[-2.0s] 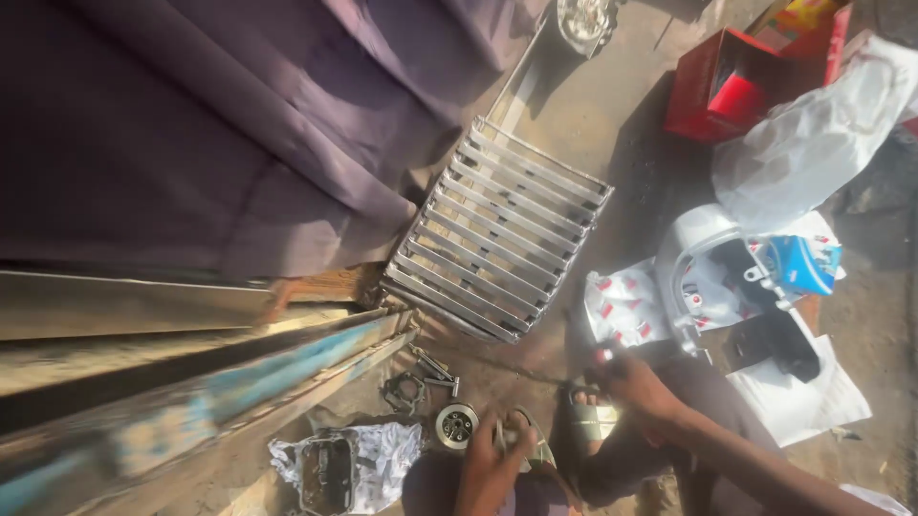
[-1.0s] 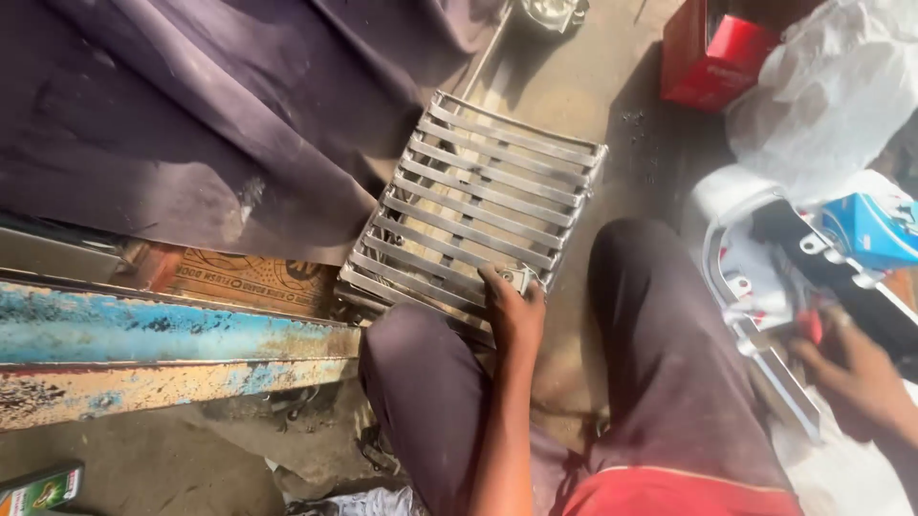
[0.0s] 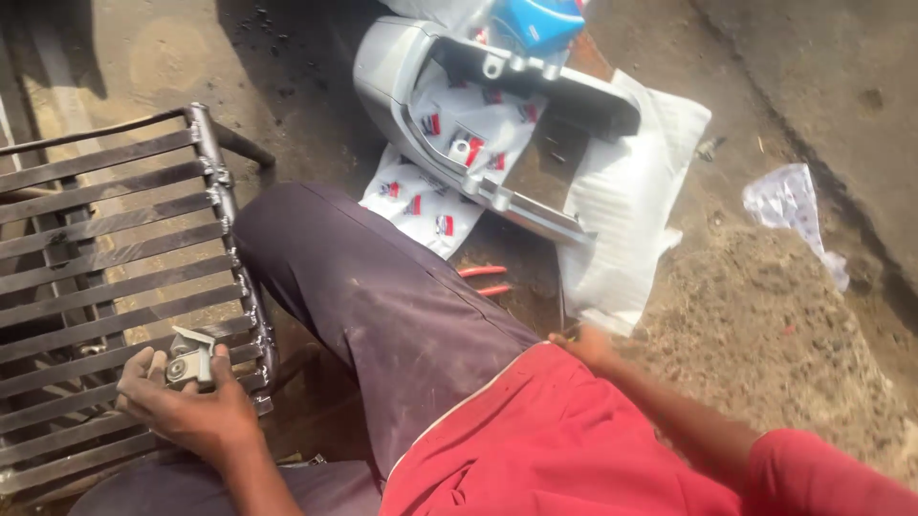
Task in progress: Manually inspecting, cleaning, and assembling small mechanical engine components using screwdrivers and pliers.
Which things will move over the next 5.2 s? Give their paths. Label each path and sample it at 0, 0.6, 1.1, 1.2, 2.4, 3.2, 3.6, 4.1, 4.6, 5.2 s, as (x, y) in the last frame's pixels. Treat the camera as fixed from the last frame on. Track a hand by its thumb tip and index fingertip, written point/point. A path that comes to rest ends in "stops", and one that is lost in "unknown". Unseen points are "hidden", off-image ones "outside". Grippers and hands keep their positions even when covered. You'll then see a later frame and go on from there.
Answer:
long red-handled screwdriver: (564, 312) (557, 244) (434, 305) (414, 427) (95, 461) (99, 506) (105, 500) (203, 336) (289, 348) (309, 360)
small metal mounting bracket: (189, 360) (222, 368) (222, 372) (230, 373) (228, 379) (241, 385) (236, 387) hidden hidden (220, 387)
left hand: (226, 354)/(155, 355) (235, 380)/(178, 388) (242, 402)/(188, 407) (237, 406)/(189, 404) (226, 410)/(197, 418) (229, 409)/(198, 417) (228, 414)/(194, 421) (207, 399)/(201, 390) (226, 401)/(221, 387) (208, 415)/(181, 408)
right hand: (555, 337)/(568, 337) (539, 210)/(540, 241) (415, 307)/(394, 306) (369, 408)/(378, 411) outside/(103, 450) (7, 513)/(143, 472) outside/(137, 473) outside outside (293, 384)/(301, 368)

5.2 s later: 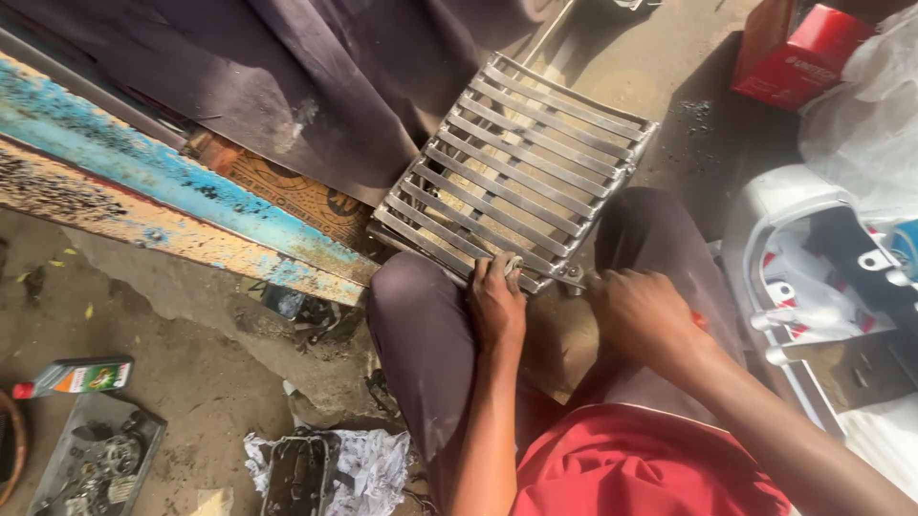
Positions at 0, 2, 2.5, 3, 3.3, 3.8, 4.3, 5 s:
long red-handled screwdriver: (617, 294) hidden hidden (567, 373) (576, 373) (596, 364) (600, 362) (601, 356)
small metal mounting bracket: (511, 265) (533, 275) stops
left hand: (515, 270)/(510, 252) (445, 243)/(437, 229) (445, 251)/(443, 235) (467, 287)/(459, 277) (539, 333)/(533, 332) (562, 332)/(554, 331) (559, 340)/(557, 336) (578, 345)/(568, 335)

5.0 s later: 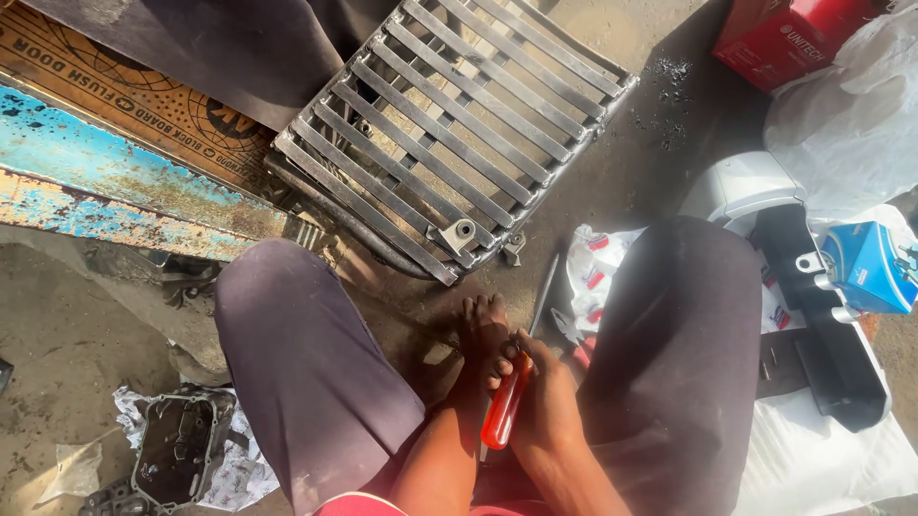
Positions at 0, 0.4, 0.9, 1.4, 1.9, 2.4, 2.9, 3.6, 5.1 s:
long red-handled screwdriver: (522, 355) (571, 349) (758, 370) (722, 338) (735, 307) (604, 294) (576, 281) hidden (531, 105)
small metal mounting bracket: (512, 249) (512, 249) (507, 234) (501, 213) (492, 185) (497, 189) (481, 186) (474, 168) (486, 194)
left hand: (507, 323)/(498, 310) (525, 315)/(517, 301) (541, 276)/(545, 255) (574, 314)/(565, 304) (506, 201)/(500, 167) (509, 212)/(504, 163) (502, 206)/(486, 180) (492, 185)/(475, 166) (501, 182)/(496, 171)
right hand: (523, 334)/(514, 343) (565, 317)/(561, 312) (713, 345)/(717, 349) (685, 326)/(688, 333) (700, 304)/(695, 306) (601, 314)/(636, 257) (590, 325)/(587, 290) (542, 144)/(551, 147) unknown

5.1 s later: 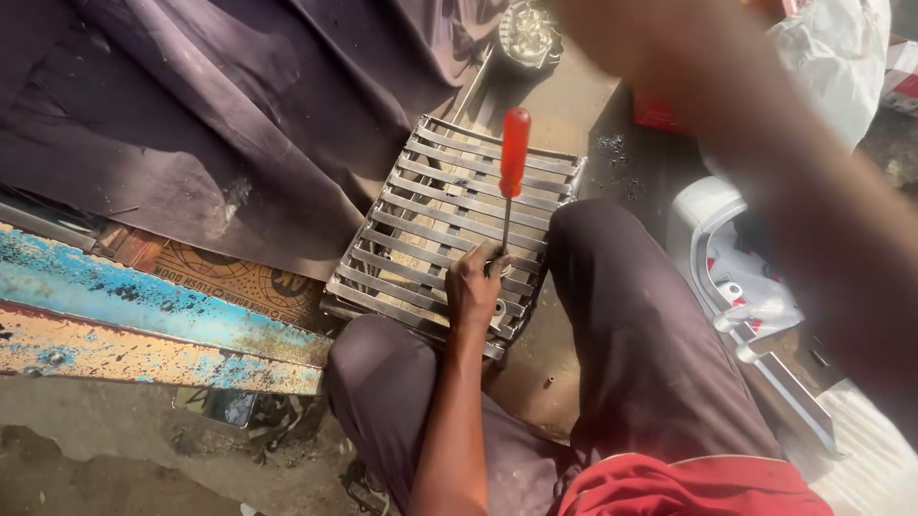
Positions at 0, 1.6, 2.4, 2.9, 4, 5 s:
long red-handled screwdriver: (509, 193) (513, 190) (453, 197) (396, 200) (411, 161) (420, 194)
small metal mounting bracket: (501, 267) (504, 263) (488, 245) (515, 266) stops
left hand: (508, 255)/(501, 249) (514, 251)/(510, 240) (485, 229)/(486, 225) (424, 220)/(430, 221) (416, 206)/(422, 215) (442, 218)/(445, 227)

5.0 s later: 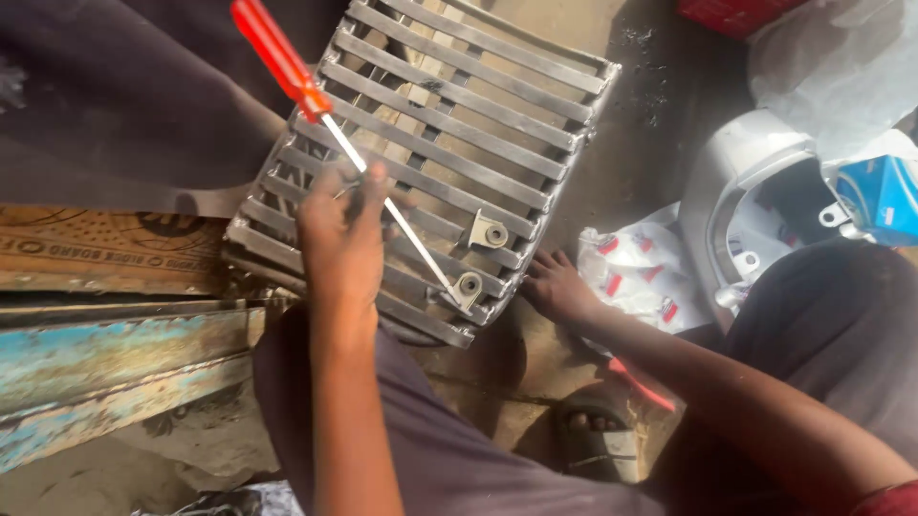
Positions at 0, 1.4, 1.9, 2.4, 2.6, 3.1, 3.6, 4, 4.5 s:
long red-handled screwdriver: (327, 120) (559, 177) (604, 221) (640, 206) stops
small metal mounting bracket: (488, 232) hidden hidden (532, 224) (605, 243) (625, 232) (626, 221) (607, 225) (593, 274)
right hand: (520, 292)/(508, 276) (529, 247)/(539, 239) (548, 238)/(557, 220) (547, 254)/(538, 235) (607, 259)/(592, 250) (632, 248)/(620, 241) (630, 240)/(629, 191) (612, 238)/(608, 214) (615, 283)/(630, 220)

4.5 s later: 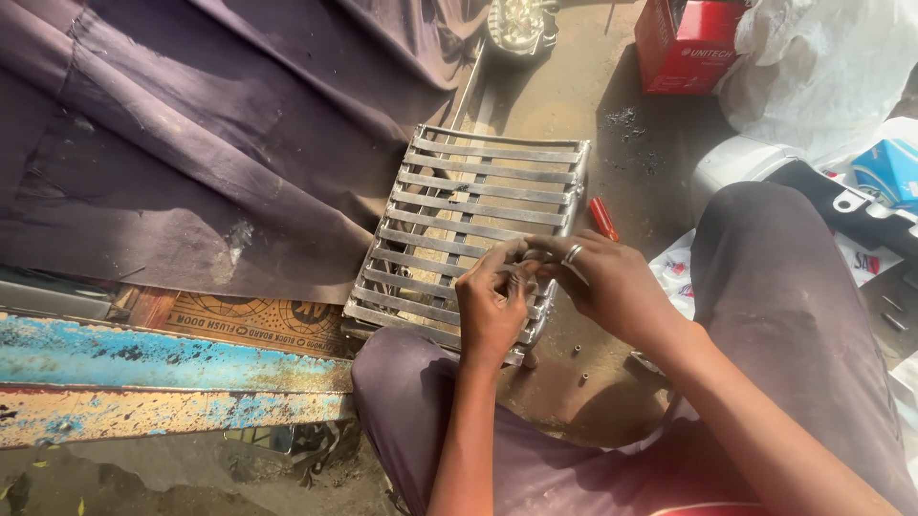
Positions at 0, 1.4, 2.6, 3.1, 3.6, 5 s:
small metal mounting bracket: (525, 271) (552, 433) (510, 375) (515, 369) (519, 388) (548, 370)
left hand: (532, 261)/(527, 238) (541, 436)/(539, 413) (514, 381)/(508, 363) (528, 359)/(525, 363) (496, 370)/(520, 359) (547, 405)/(539, 365)
right hand: (543, 274)/(531, 233) (569, 429)/(559, 414) (719, 240)/(732, 201) (702, 274)/(703, 272) (717, 229)/(718, 229) (565, 376)/(543, 352)

